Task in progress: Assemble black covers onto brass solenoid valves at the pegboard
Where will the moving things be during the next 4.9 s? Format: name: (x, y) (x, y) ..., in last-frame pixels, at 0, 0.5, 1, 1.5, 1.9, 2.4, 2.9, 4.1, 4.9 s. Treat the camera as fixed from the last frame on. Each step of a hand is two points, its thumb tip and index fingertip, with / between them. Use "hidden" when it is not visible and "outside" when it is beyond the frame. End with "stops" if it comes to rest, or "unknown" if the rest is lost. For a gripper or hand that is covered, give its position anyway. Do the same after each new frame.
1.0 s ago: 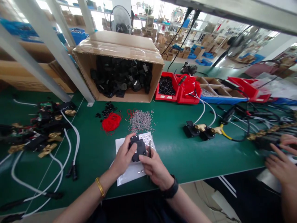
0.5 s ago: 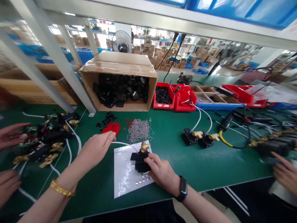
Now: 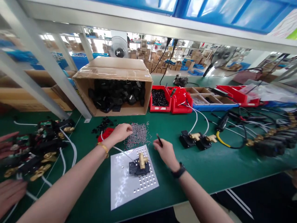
black tweezers: (160, 141) (152, 132) (154, 152) (159, 148) (154, 137) (159, 171) (154, 176) (150, 171) (150, 168)
left hand: (132, 133)/(132, 133) (137, 133)/(136, 135) (111, 151)/(110, 153) (126, 160)/(123, 161) (127, 159)/(127, 156) (132, 158)/(134, 161) (133, 159)/(134, 160) (129, 163)/(135, 160) (114, 148)/(117, 146)
right hand: (155, 144)/(154, 146) (149, 138)/(148, 138) (147, 157)/(146, 156) (152, 148)/(149, 147) (153, 142)/(153, 143) (151, 171)/(152, 172) (152, 174)/(149, 176) (148, 174)/(145, 158) (148, 174)/(145, 158)

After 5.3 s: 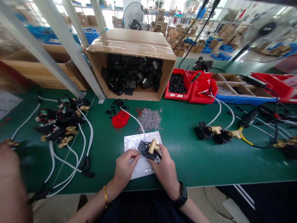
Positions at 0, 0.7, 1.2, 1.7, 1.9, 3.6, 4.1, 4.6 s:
brass solenoid valve with black housing and white cable: (150, 150) (150, 150) (151, 150) (150, 150) (150, 151) (197, 129) stops
brass solenoid valve with black housing and white cable: (59, 136) (59, 136) (59, 136) (59, 136) (59, 136) (59, 136) (56, 138) (66, 146)
black tweezers: (159, 155) (158, 157) (159, 156) (159, 156) hidden hidden hidden (185, 162)
left hand: (138, 157)/(138, 157) (140, 155)/(142, 156) (143, 155)/(140, 156) (139, 149)/(135, 149) (132, 129)/(135, 131) (134, 127)/(130, 119) (58, 130)/(60, 133) (77, 154)/(54, 139)

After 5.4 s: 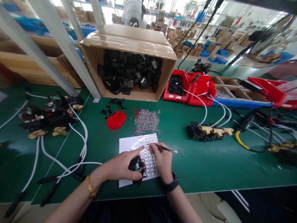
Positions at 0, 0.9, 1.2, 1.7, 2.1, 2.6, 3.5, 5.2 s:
brass solenoid valve with black housing and white cable: (137, 167) (136, 166) (131, 152) (131, 148) (131, 147) (131, 147) (131, 147) (131, 145)
black tweezers: (164, 148) (164, 146) (164, 148) (153, 150) (152, 148) (152, 146) (151, 144) (174, 105)
left hand: (139, 178)/(145, 148) (139, 173)/(144, 148) (135, 167)/(129, 143) (134, 159)/(127, 141) (133, 158)/(127, 142) (133, 159)/(127, 141) (133, 158)/(127, 142) (128, 148)/(120, 134)
right hand: (152, 144)/(153, 146) (152, 145)/(152, 147) (154, 146)/(156, 146) (146, 149)/(147, 150) (144, 147)/(147, 148) (142, 145)/(145, 146) (141, 144)/(144, 145) (168, 110)/(168, 109)

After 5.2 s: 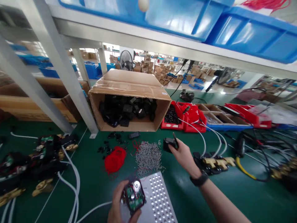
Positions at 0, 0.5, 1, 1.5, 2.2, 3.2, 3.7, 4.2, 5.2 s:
brass solenoid valve with black housing and white cable: (134, 196) (136, 196) (149, 208) (146, 208) (143, 199) (146, 202) (146, 202) (146, 202) (147, 204)
black tweezers: (175, 139) (173, 159) (168, 191) (166, 196) (163, 204) (165, 161) (161, 161) (166, 178) (165, 163)
black plastic cover: (169, 145) (200, 197) (166, 212) (154, 209) (147, 208) hidden hidden hidden hidden
left hand: (134, 204)/(123, 182) (143, 210)/(135, 186) outside/(158, 205) outside/(147, 200) (144, 205)/(140, 178) (147, 161)/(147, 160) (149, 158)/(145, 159) (123, 213)/(120, 204) (139, 199)/(141, 202)
right hand: (171, 145)/(170, 143) (208, 212)/(201, 185) (168, 204)/(159, 193) outside/(152, 192) (148, 222)/(148, 197) (166, 169)/(167, 169) (163, 168)/(163, 168) (159, 188)/(158, 187) (165, 168)/(163, 168)

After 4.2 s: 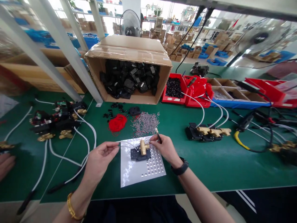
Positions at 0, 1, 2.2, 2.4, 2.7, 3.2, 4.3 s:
black tweezers: (158, 136) (160, 128) (156, 164) (154, 166) (155, 163) (151, 161) hidden
left hand: (119, 149)/(118, 146) (135, 147)/(136, 149) (136, 147)/(136, 147) (134, 145)/(136, 146) (135, 146)/(137, 149) (133, 147)/(136, 148) (131, 147)/(136, 144)
right hand: (151, 142)/(151, 142) (160, 132)/(159, 131) (154, 162)/(151, 163) (154, 164)/(150, 163) (151, 162)/(150, 153) (146, 159)/(146, 146) (146, 164)/(147, 149)

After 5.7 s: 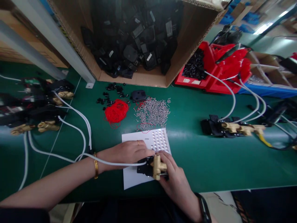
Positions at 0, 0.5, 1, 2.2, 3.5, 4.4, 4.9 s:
brass solenoid valve with black housing and white cable: (153, 167) (153, 166) (153, 166) (152, 167) (151, 165) (147, 166) (147, 165)
left hand: (144, 160)/(156, 157) (145, 158)/(148, 158) (147, 157)/(146, 159) (145, 154)/(145, 160) (134, 131)/(136, 130) (124, 163)/(126, 157) (132, 174)/(135, 171)
right hand: (163, 172)/(157, 155) (161, 172)/(157, 155) (159, 172)/(157, 155) (160, 174)/(157, 156) (154, 172)/(158, 158) (149, 179)/(153, 161) (148, 177)/(153, 160)

